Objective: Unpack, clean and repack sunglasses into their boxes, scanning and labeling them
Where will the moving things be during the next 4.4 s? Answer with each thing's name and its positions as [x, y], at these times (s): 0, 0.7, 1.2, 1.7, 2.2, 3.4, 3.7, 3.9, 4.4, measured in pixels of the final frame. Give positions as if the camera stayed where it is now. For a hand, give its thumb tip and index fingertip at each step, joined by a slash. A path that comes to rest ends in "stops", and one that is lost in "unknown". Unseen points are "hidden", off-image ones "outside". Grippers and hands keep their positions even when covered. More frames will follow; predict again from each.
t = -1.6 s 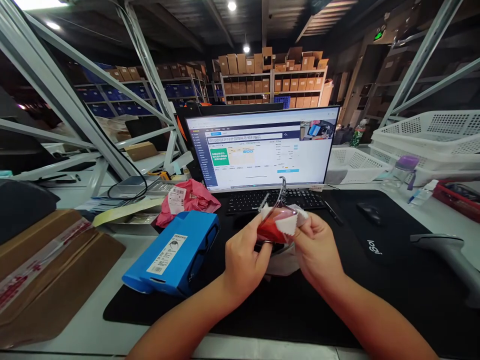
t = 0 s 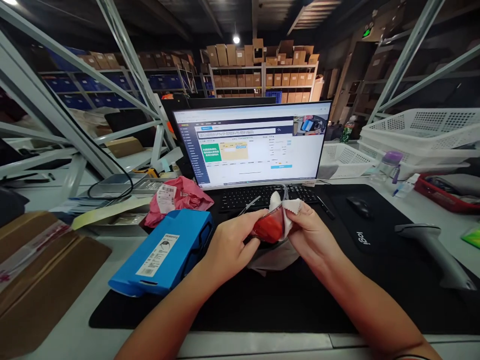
red mirrored sunglasses: [269, 226] [258, 232] [261, 246] [259, 236] [253, 224] [257, 247] [254, 246] [257, 247] [281, 212]
white cleaning cloth: [287, 212] [318, 192] [290, 235] [284, 229] [268, 235] [273, 251] [263, 252] [281, 253] [287, 216]
left hand: [253, 233]/[268, 212] [242, 231]/[261, 214] [241, 233]/[256, 218] [242, 230]/[252, 213] [258, 233]/[265, 228] [240, 238]/[257, 231] [247, 237]/[262, 233] [239, 238]/[257, 229] [241, 225]/[244, 197]
right hand: [283, 210]/[292, 209] [315, 216]/[327, 223] [289, 247]/[301, 240] [278, 241]/[295, 229] [264, 244]/[284, 247] [265, 260]/[294, 255] [260, 259]/[286, 258] [273, 263]/[301, 260] [287, 214]/[312, 229]

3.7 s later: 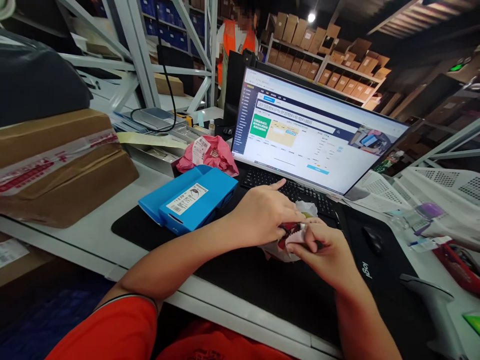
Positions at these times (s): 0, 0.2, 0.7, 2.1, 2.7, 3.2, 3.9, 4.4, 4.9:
red mirrored sunglasses: [290, 231] [294, 233] [326, 212] [329, 224] [324, 211] [314, 201] [315, 205] [323, 219] [324, 214]
white cleaning cloth: [296, 240] [314, 249] [333, 218] [345, 225] [329, 225] [312, 222] [312, 218] [348, 214] [326, 232]
left hand: [286, 220]/[304, 223] [280, 217]/[304, 217] [287, 207]/[308, 183] [317, 240]/[315, 234] [308, 231]/[311, 225] [297, 219]/[300, 217] [297, 220]/[298, 221] [304, 223]/[311, 224] [304, 226]/[306, 226]
right hand: [291, 244]/[321, 256] [304, 254]/[335, 263] [335, 217]/[354, 241] [348, 225]/[356, 244] [331, 223]/[341, 239] [303, 222]/[320, 244] [312, 219]/[322, 246] [355, 209]/[353, 228] [322, 232]/[343, 255]

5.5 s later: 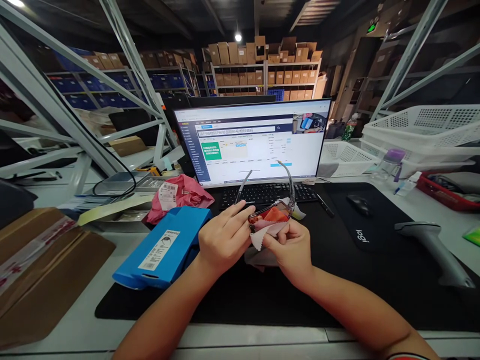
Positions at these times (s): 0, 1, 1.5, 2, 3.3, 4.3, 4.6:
red mirrored sunglasses: [271, 215] [267, 222] [275, 243] [279, 248] [272, 276] [277, 276] [270, 271]
white cleaning cloth: [267, 234] [337, 192] [298, 226] [315, 203] [286, 279] [280, 263] [289, 267]
left hand: [252, 226]/[256, 224] [253, 233]/[257, 230] [261, 251]/[263, 247] [262, 256]/[263, 253] [263, 281]/[257, 283] [267, 277]/[263, 275] [261, 273]/[257, 278]
right hand: [260, 233]/[288, 248] [344, 182]/[369, 198] [292, 222]/[317, 227] [332, 179]/[332, 198] [281, 278]/[300, 251] [282, 278]/[298, 256] [287, 286]/[303, 259]

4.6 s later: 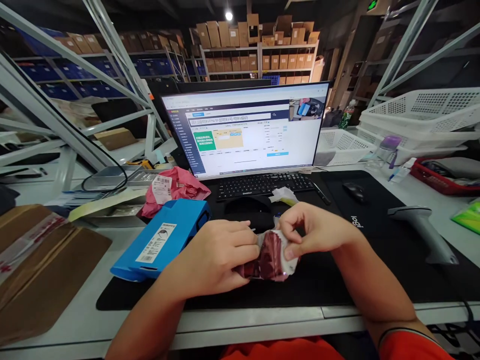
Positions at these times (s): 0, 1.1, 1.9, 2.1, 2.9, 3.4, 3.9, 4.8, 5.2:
red mirrored sunglasses: [268, 258] [277, 257] [258, 208] [246, 201] [267, 202] [268, 214] [275, 218] [276, 220] [267, 199]
white cleaning cloth: [287, 253] [304, 254] [300, 178] [274, 208] [267, 222] [265, 197] [275, 196] [272, 199] [267, 215]
left hand: [259, 260]/[255, 266] [267, 264]/[266, 260] [254, 226]/[249, 229] [259, 220]/[244, 222] [271, 232]/[263, 228] [270, 230]/[262, 228] [276, 237]/[269, 225] [274, 237]/[267, 223] [262, 224]/[257, 224]
right hand: [285, 271]/[300, 245] [308, 253]/[329, 225] [323, 174]/[316, 184] [263, 221]/[278, 236] [256, 228]/[285, 231] [271, 208]/[297, 210] [280, 197]/[297, 203] [284, 196]/[290, 195] [256, 221]/[286, 222]

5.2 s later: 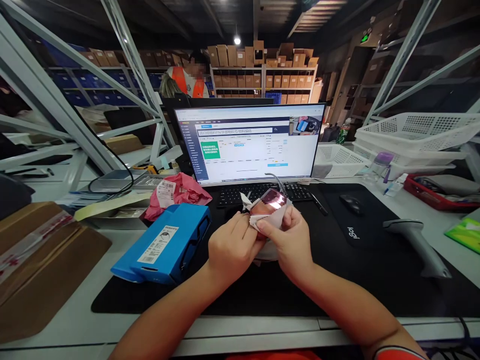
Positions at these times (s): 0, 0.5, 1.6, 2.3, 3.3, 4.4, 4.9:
red mirrored sunglasses: [268, 205] [264, 209] [248, 210] [269, 216] [270, 205] stops
white cleaning cloth: [267, 219] [301, 209] [259, 207] [314, 178] [268, 227] [260, 227] [263, 224]
left hand: [262, 228]/[257, 228] [251, 224]/[256, 221] [259, 229]/[254, 229] [259, 232]/[258, 229] [273, 232]/[263, 226] [270, 234]/[261, 230] [266, 229]/[258, 226]
right hand: [257, 224]/[284, 226] [308, 190]/[330, 198] [265, 234]/[244, 225] [328, 174]/[337, 170] [264, 213]/[270, 201] [258, 221]/[270, 194] [256, 223]/[267, 198]

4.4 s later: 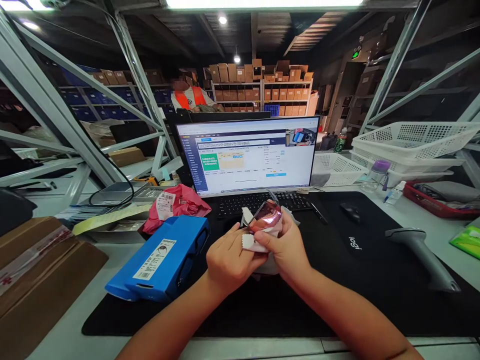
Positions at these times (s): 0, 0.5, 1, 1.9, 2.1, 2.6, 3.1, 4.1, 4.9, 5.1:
red mirrored sunglasses: [265, 217] [265, 215] [270, 230] [263, 236] [255, 235] [250, 238] [258, 230] [258, 211] [267, 229] [258, 217]
white cleaning cloth: [257, 240] [261, 236] [288, 221] [279, 229] [256, 209] [249, 209] [266, 204] [255, 235] [276, 215] [288, 222]
left hand: [267, 247]/[258, 243] [263, 242]/[255, 239] [262, 244]/[258, 239] [263, 251]/[259, 241] [255, 241]/[250, 239] [254, 234]/[248, 233] [259, 244]/[254, 241] [258, 238]/[249, 231] [265, 245]/[259, 236] [253, 232]/[250, 229]
right hand: [254, 234]/[267, 206] [253, 236]/[264, 210] [283, 206]/[274, 202] [285, 226]/[276, 212] [277, 233]/[263, 202] [275, 246]/[243, 221] [286, 220]/[272, 210] [256, 231]/[268, 207] [272, 216]/[277, 202] unknown

